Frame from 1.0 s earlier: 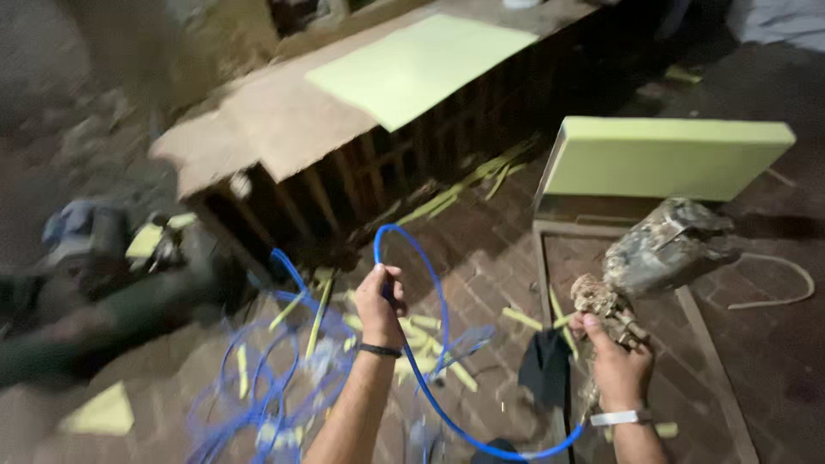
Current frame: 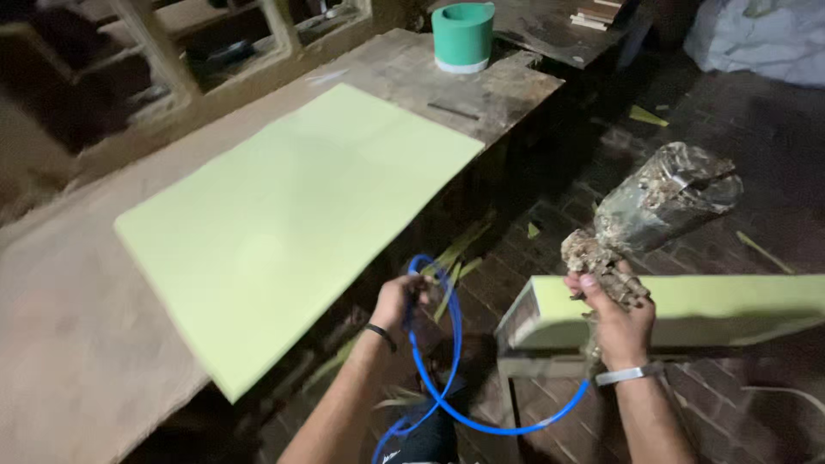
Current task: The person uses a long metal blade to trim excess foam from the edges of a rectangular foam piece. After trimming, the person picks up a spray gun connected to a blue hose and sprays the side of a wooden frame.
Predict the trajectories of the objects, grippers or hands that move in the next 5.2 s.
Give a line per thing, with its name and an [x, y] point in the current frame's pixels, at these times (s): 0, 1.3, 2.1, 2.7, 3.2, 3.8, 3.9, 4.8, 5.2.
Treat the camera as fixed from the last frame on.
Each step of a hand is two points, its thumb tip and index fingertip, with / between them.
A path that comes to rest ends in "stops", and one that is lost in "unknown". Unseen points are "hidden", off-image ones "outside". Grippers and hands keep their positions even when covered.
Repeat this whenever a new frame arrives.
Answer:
crusty metal spray gun with cup: [625, 235] [565, 12] [484, 84] [479, 85] [489, 64] hidden hidden hidden hidden
blue air hose: [458, 415] [587, 95] [570, 149] [581, 120] [576, 123] [508, 318] stops
left hand: [416, 277]/[427, 285] [517, 117]/[520, 117] [506, 58]/[481, 60] [507, 71]/[486, 78] [509, 110]/[500, 113] [528, 195]/[519, 199] [535, 208]/[526, 212] [473, 271]/[467, 276] [452, 268]/[448, 273]
right hand: [589, 277]/[595, 266] [568, 33]/[569, 26] [504, 115]/[507, 105] [506, 93]/[500, 95] [509, 74]/[503, 60] [514, 142]/[501, 141] [514, 157]/[500, 158] [440, 198]/[398, 194] [433, 204]/[396, 201]

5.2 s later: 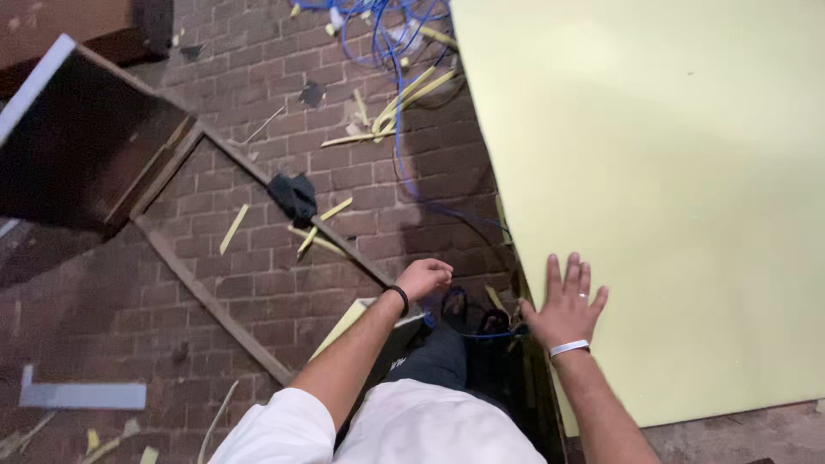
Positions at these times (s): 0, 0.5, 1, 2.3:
left hand: [448, 276]/[451, 273] [471, 233]/[476, 231] [492, 91]/[492, 98] [487, 68]/[497, 61]
right hand: [523, 302]/[556, 256] [550, 287]/[543, 268] [497, 211]/[536, 183] [480, 137]/[510, 91]

